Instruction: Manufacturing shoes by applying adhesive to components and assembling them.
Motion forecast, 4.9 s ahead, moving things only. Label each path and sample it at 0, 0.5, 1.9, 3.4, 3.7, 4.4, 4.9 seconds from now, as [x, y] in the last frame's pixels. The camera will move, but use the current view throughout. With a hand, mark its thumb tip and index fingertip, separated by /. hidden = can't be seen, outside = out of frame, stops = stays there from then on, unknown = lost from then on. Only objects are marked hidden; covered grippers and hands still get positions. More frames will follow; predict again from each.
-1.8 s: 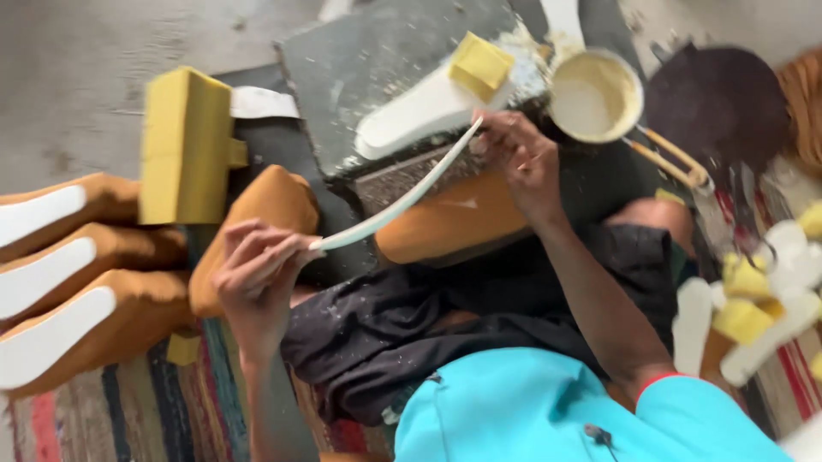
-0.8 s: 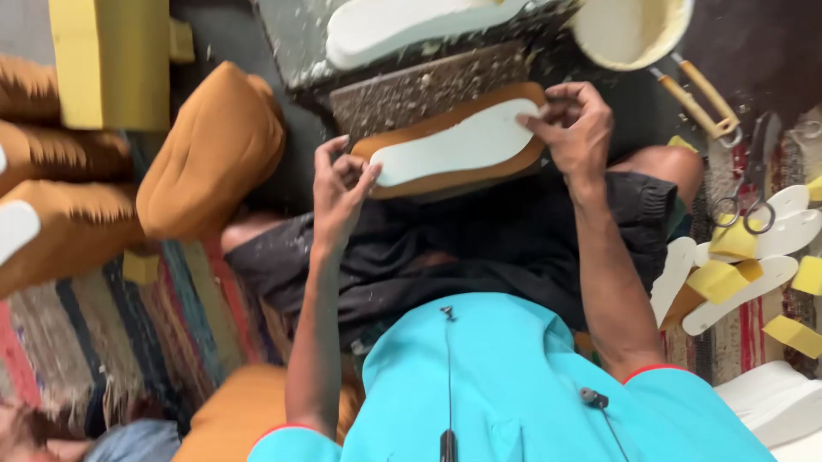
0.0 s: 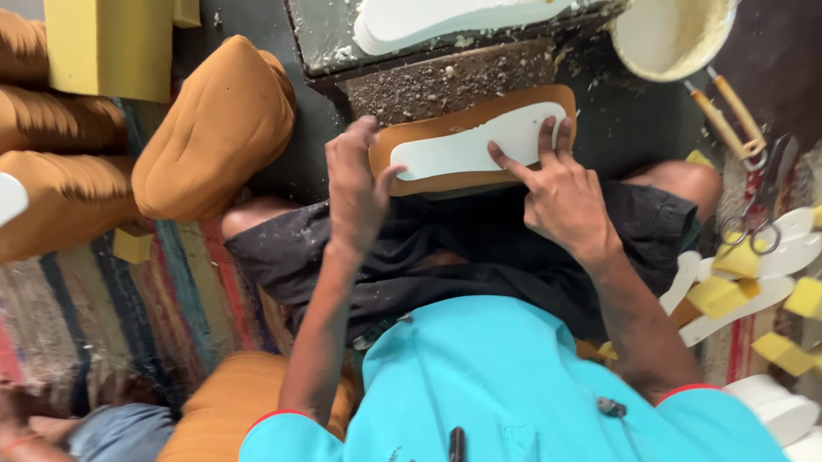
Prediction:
white foam insole: [475, 145] [484, 127] hidden hidden hidden hidden hidden
brown fabric sole cover: [212, 128] [185, 115] [499, 126] [496, 97] stops
left hand: [404, 168]/[381, 126] [204, 79]/[167, 52] [382, 160]/[377, 142] [375, 15]/outside [378, 19]/outside outside [376, 18]/outside
right hand: [538, 189]/[490, 144] [653, 165]/[637, 154] [544, 113]/[569, 110] outside outside outside [472, 24]/outside

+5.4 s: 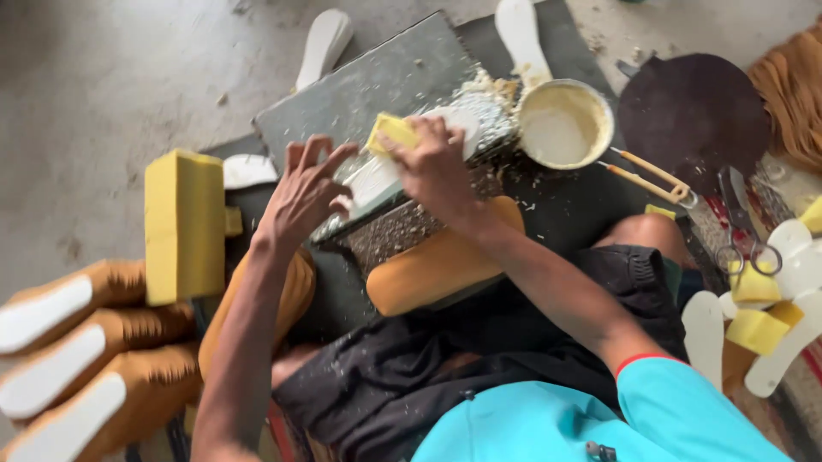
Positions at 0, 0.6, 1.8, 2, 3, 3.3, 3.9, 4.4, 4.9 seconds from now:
small yellow glue sponge: [392, 135] [467, 84] [459, 129] stops
white foam insole: [383, 169] [394, 155] [452, 253] [449, 250] [447, 246] [441, 254] stops
left hand: [347, 225]/[351, 205] [302, 210]/[308, 200] [386, 284]/[348, 262] [389, 280]/[355, 258] [410, 285]/[374, 260] [465, 367]/[440, 329] [249, 264]/[233, 264] [254, 274]/[246, 276] [243, 275]/[222, 277]
right hand: [416, 143]/[406, 127] [475, 111]/[484, 74] [499, 220]/[517, 198] [498, 220]/[515, 203] [498, 267]/[461, 238] [561, 215]/[557, 202] [575, 226]/[582, 224] [423, 298]/[425, 291] [430, 322]/[431, 313]

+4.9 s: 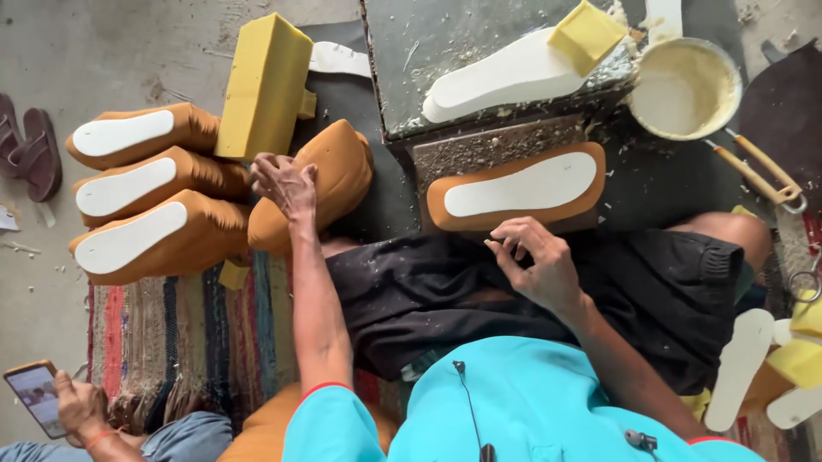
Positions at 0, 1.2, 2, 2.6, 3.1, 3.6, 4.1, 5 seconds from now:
small yellow glue sponge: [587, 36] [587, 36] [587, 36] [663, 7] [706, 59] [634, 25] [546, 50] [599, 65]
brown fabric sole cover: [312, 184] [537, 191] [528, 174] [549, 156] stops
left hand: [308, 168]/[290, 164] [451, 217]/[448, 200] [457, 187]/[446, 165] [457, 113]/[462, 93] [450, 118]/[457, 99] [454, 119]/[465, 94] [497, 44]/[495, 41] [448, 115]/[457, 100]
right hand: [491, 248]/[496, 239] [595, 175]/[601, 167] [573, 168]/[586, 162] [648, 46]/[672, 12] [686, 84]/[704, 58] [614, 60]/[615, 39] [546, 79]/[563, 51] [591, 100]/[598, 91]

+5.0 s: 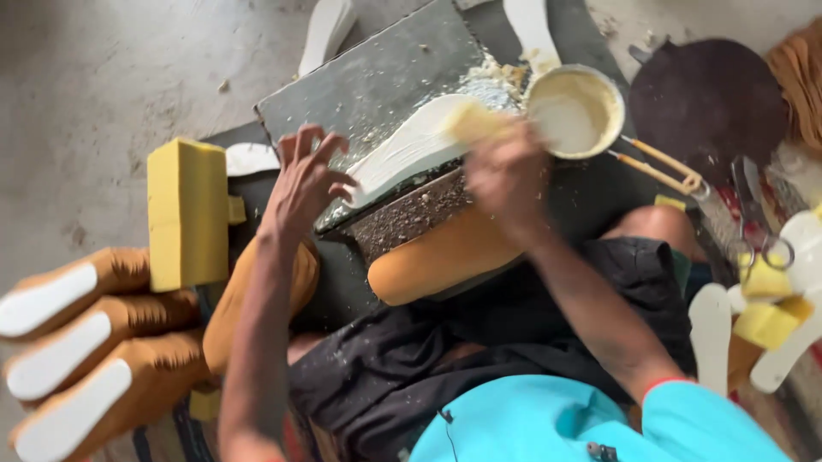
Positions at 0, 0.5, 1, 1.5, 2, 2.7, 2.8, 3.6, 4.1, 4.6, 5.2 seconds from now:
small yellow glue sponge: [475, 124] [453, 97] [463, 119] stops
white foam insole: [408, 146] [347, 197] [457, 257] [455, 235] [450, 229] [451, 221] [451, 219] [452, 236] stops
brown fabric sole cover: [231, 308] [231, 308] [231, 308] [231, 308] [231, 308] [231, 308] [231, 308] [231, 308] [231, 308] [271, 278] [414, 304]
left hand: [352, 196]/[357, 181] [266, 244]/[254, 229] [385, 292]/[358, 267] [391, 270]/[365, 253] [396, 258]/[374, 245] [397, 256]/[378, 246] [398, 252]/[370, 238] [408, 280]/[397, 250] [349, 275]/[339, 264] [261, 259]/[247, 257] [395, 322]/[398, 311]
right hand: [480, 155]/[483, 146] [443, 139]/[447, 96] [516, 230]/[520, 214] [506, 207]/[530, 185] [516, 222]/[492, 208] [509, 244]/[458, 218] [510, 245]/[460, 217] [483, 369]/[467, 360] [510, 306]/[515, 310] [557, 263]/[569, 267] [458, 324]/[459, 267]

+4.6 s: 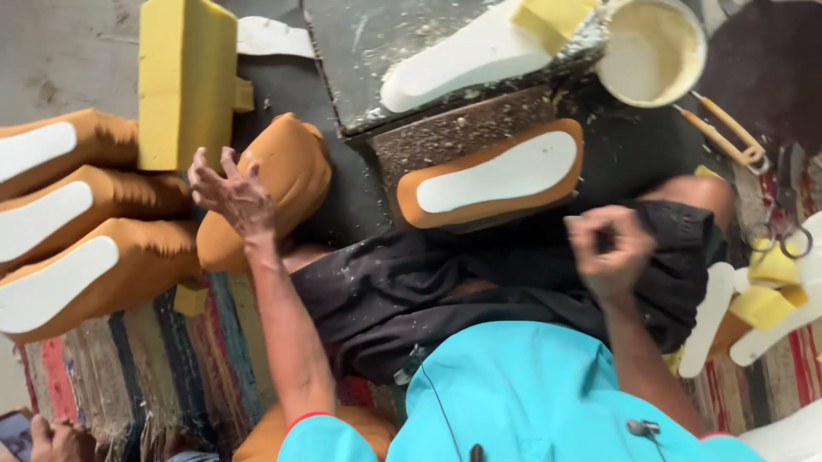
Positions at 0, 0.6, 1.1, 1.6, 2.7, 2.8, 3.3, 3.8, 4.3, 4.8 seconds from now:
small yellow glue sponge: [555, 18] [555, 18] [555, 18] [555, 18] [555, 18] [555, 18] outside [635, 39] [435, 28] outside
brown fabric sole cover: [267, 186] [420, 236] [430, 242] [510, 185] [473, 171] [468, 166] [480, 154] stops
left hand: [257, 165]/[241, 161] [397, 255]/[404, 244] [459, 284]/[474, 258] [415, 236]/[417, 206] [382, 189]/[367, 174] [371, 188]/[351, 173] [404, 91]/[394, 65] [398, 92]/[385, 69] [386, 95]/[391, 76] [380, 107]/[392, 90]
right hand: [577, 224]/[590, 231] [468, 266]/[482, 207] [478, 282]/[471, 212] [565, 162]/[572, 152] [537, 146]/[549, 137] [528, 138]/[533, 131] [547, 2]/outside [632, 54]/[645, 39] [472, 58]/[468, 34] [449, 23]/[448, 3]

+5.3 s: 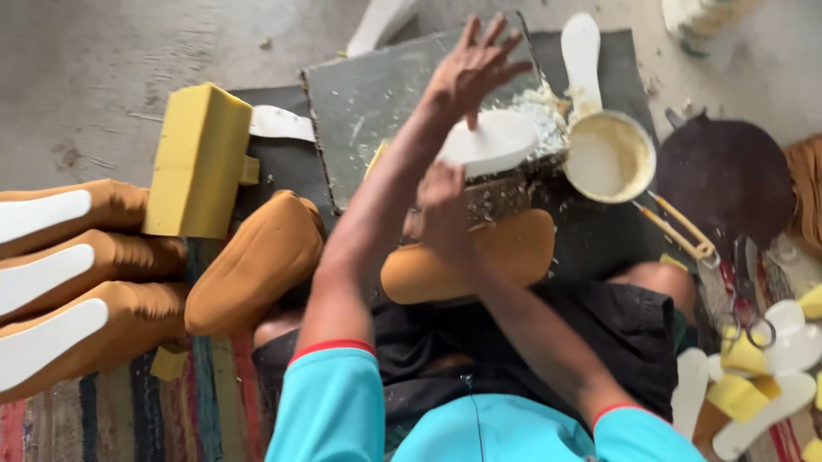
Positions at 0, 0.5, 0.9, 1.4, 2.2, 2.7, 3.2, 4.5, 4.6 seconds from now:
small yellow glue sponge: [378, 159] [423, 171] [536, 121] [499, 155] stops
white foam insole: [475, 145] [475, 145] [433, 164] [415, 267] [466, 263] [465, 261] [468, 254] [469, 261] [469, 261]
brown fabric sole cover: [253, 263] [253, 263] [253, 263] [253, 263] [253, 263] [253, 263] [253, 263] [245, 257] [340, 269]
left hand: [470, 125]/[530, 60] [372, 198]/[380, 177] [341, 200]/[342, 187] [322, 300]/[317, 288] [394, 282]/[371, 261] [403, 282]/[381, 261] [407, 279]/[392, 248] [267, 262]/[261, 256] [329, 289]/[331, 275]
right hand: [403, 198]/[420, 176] [445, 196]/[418, 170] [518, 147]/[539, 114] [499, 229]/[493, 216] [518, 238]/[535, 220] [524, 265]/[495, 244] [515, 284]/[481, 248] [544, 280]/[566, 267] [477, 309]/[516, 260]

